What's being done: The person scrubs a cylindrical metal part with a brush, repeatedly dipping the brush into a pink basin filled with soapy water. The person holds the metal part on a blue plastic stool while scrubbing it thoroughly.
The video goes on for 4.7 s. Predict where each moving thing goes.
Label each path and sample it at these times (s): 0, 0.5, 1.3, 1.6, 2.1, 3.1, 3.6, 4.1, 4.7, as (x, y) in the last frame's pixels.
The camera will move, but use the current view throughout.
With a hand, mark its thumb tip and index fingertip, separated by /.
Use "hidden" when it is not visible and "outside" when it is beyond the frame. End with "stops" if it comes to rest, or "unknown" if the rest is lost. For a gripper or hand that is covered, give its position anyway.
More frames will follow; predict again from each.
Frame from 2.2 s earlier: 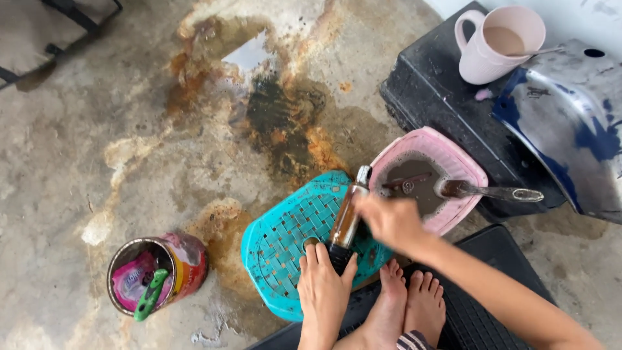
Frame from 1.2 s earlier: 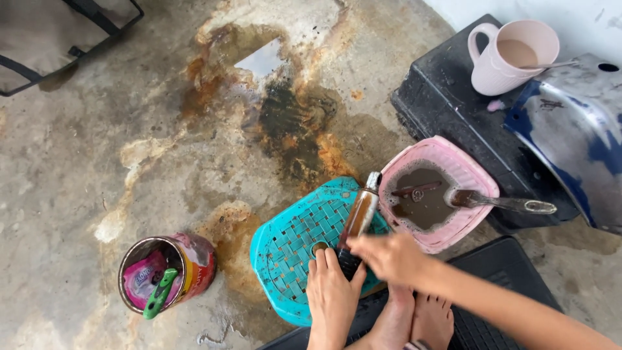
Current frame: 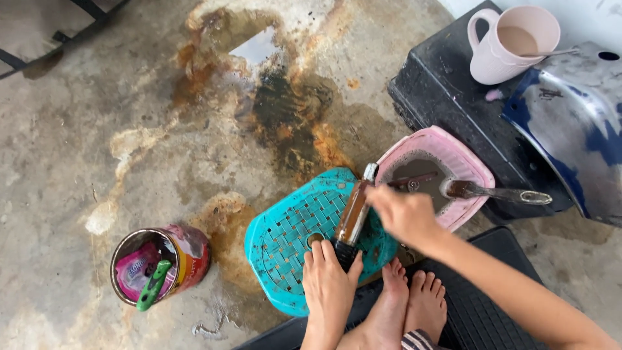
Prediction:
reddish-brown sanding stick: (369, 189) hidden hidden hidden (342, 233) (360, 193) (367, 182) (460, 192) (601, 209)
left hand: (359, 254)/(331, 251) (360, 254)/(332, 252) (359, 258)/(332, 251) (360, 256)/(332, 247) (361, 263)/(331, 246) (358, 256)/(329, 247) (358, 252)/(328, 242) (356, 252)/(327, 243) (356, 254)/(321, 243)
right hand: (374, 198)/(368, 197) (361, 221)/(353, 220) (358, 230)/(351, 231) (366, 215)/(359, 215) (351, 243)/(348, 235) (366, 203)/(365, 205) (377, 192)/(374, 182) (367, 209)/(361, 209) (562, 192)/(577, 213)

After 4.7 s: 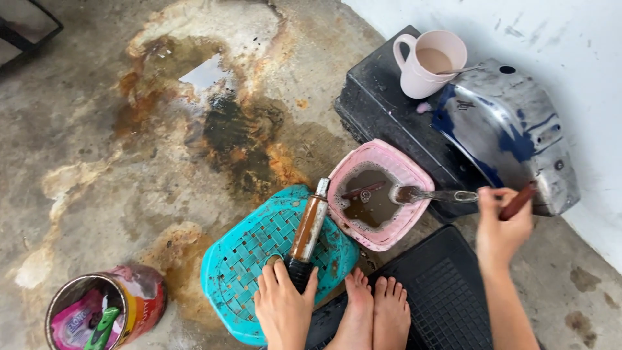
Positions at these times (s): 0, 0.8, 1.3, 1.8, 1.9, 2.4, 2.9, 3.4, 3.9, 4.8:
rusty metal shock absorber: (300, 258) (324, 235) (352, 222) (357, 221) (362, 221) (358, 230) (363, 223) (359, 222) (351, 220) (354, 220)
gray-handled paintbrush: (435, 195) (465, 198) (431, 188) (437, 181) (459, 177) (414, 174) (454, 157) (447, 166) (496, 173) (435, 170)
reddish-brown sanding stick: (517, 202) (550, 194) (504, 153) (510, 140) (539, 135) (468, 115) (524, 105) (517, 120) (599, 149) (507, 122)
left hand: (316, 271)/(280, 265) (331, 256)/(305, 241) (350, 246)/(336, 222) (352, 244)/(339, 218) (351, 244)/(341, 218) (340, 235)/(339, 218) (338, 232)/(340, 219) (350, 246)/(339, 217) (351, 245)/(331, 218) (354, 242)/(333, 217)
right hand: (486, 190)/(500, 208) (493, 190)/(513, 199) (458, 170)/(469, 162) (455, 160)/(475, 153) (477, 157)/(500, 147) (420, 146)/(440, 126) (467, 128)/(488, 115) (461, 143)/(483, 133) (524, 151)/(552, 152) (453, 147)/(471, 139)

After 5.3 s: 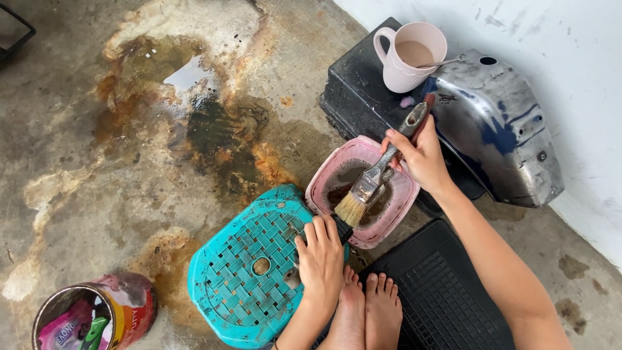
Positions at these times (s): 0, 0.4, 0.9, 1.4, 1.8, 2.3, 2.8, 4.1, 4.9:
rusty metal shock absorber: (343, 226) (347, 223) (350, 222) (347, 230) (352, 221) (324, 217) (332, 225) (337, 232) (279, 264)
gray-handled paintbrush: (383, 163) (390, 150) (399, 146) (397, 172) (435, 157) (434, 175) (430, 173) (409, 180) (407, 196)
reddish-brown sanding stick: (429, 103) (439, 79) (437, 90) (456, 110) (492, 114) (504, 148) (500, 145) (481, 141) (446, 184)
left hand: (325, 230)/(321, 221) (325, 230)/(323, 220) (326, 232)/(323, 222) (326, 232)/(326, 220) (328, 237)/(328, 220) (327, 240)/(303, 216) (330, 250)/(310, 225) (332, 260)/(315, 232) (283, 289)/(257, 262)
right hand: (389, 132)/(402, 120) (397, 116)/(410, 98) (398, 117)/(419, 104) (404, 145)/(436, 94) (440, 135)/(478, 99) (446, 157)/(468, 153) (448, 152)/(464, 152) (429, 158)/(450, 142) (410, 184)/(433, 178)

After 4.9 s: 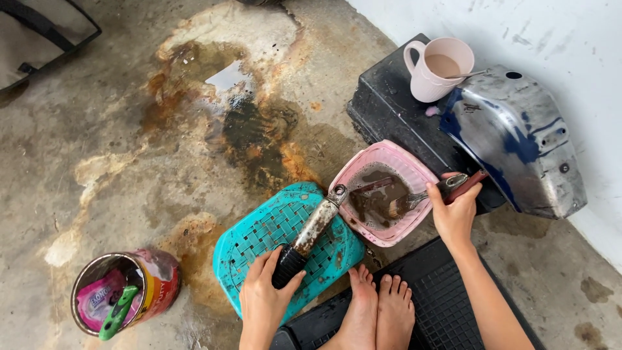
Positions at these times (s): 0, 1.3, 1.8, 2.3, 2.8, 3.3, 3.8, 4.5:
rusty metal shock absorber: (299, 250) (286, 248) (288, 248) (289, 242) stops
gray-handled paintbrush: (427, 195) (438, 185) stops
reddish-brown sanding stick: (466, 186) (302, 205) (293, 217) (279, 243) (335, 189) (348, 191) (362, 193) (293, 200)
left hand: (301, 273)/(280, 245) (296, 267)/(265, 250) (296, 267)/(269, 251) (291, 269)/(270, 251) (294, 268)/(269, 249) (290, 262)/(268, 245) (302, 262)/(265, 249) (298, 260)/(265, 247)
right hand: (431, 184)/(453, 180) (313, 219)/(299, 205) (306, 225)/(289, 216) (292, 251)/(276, 241) (339, 196)/(335, 188) (382, 208)/(384, 207) (369, 197)/(364, 192) (301, 211)/(293, 197)

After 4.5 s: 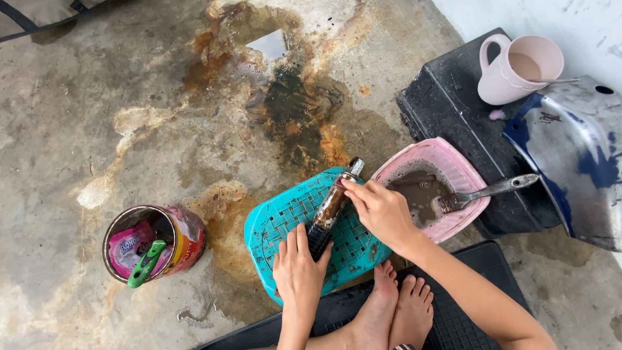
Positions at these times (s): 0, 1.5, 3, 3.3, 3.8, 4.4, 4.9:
rusty metal shock absorber: (322, 225) (322, 225) (322, 233) (313, 233) (318, 234) (330, 219) (321, 210)
reddish-brown sanding stick: (342, 183) (324, 206) (353, 218) (384, 226) (352, 219) hidden hidden
left hand: (332, 244)/(301, 225) (329, 244)/(300, 225) (325, 252)/(299, 235) (315, 253)/(291, 233) (325, 259)/(299, 236) (321, 266)/(307, 224) (330, 233)/(303, 220)
right hand: (349, 195)/(343, 179) (328, 215)/(319, 209) (356, 223)/(352, 221) (394, 236)/(384, 226) (359, 228)/(352, 209) (339, 226)/(332, 212) (336, 227)/(328, 207)

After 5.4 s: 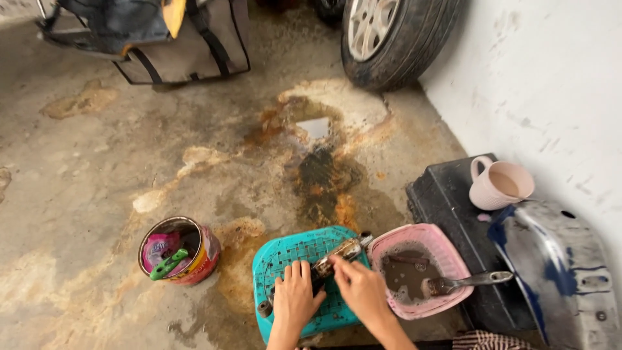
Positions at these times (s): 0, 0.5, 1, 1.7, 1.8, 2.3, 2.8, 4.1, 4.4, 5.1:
rusty metal shock absorber: (320, 269) (315, 287) (319, 287) (323, 292) (322, 292) (323, 297) (322, 294) stops
reddish-brown sanding stick: (330, 259) (315, 275) (321, 275) (331, 274) (359, 256) (353, 259) hidden (330, 280) stops
left hand: (325, 291)/(304, 267) (308, 292)/(300, 281) (327, 316)/(312, 272) (319, 317)/(306, 280) (319, 316)/(306, 279) (323, 322)/(306, 282) (321, 321)/(305, 282) (321, 320)/(306, 281) (323, 321)/(305, 281) (318, 313)/(305, 281)
right hand: (336, 267)/(330, 256) (318, 292)/(316, 272) (342, 263)/(339, 258) (337, 283)/(330, 270) (361, 265)/(363, 254) (357, 269)/(355, 258) (341, 287)/(335, 272) (337, 294)/(331, 278) (347, 284)/(342, 268) (329, 295)/(328, 277)

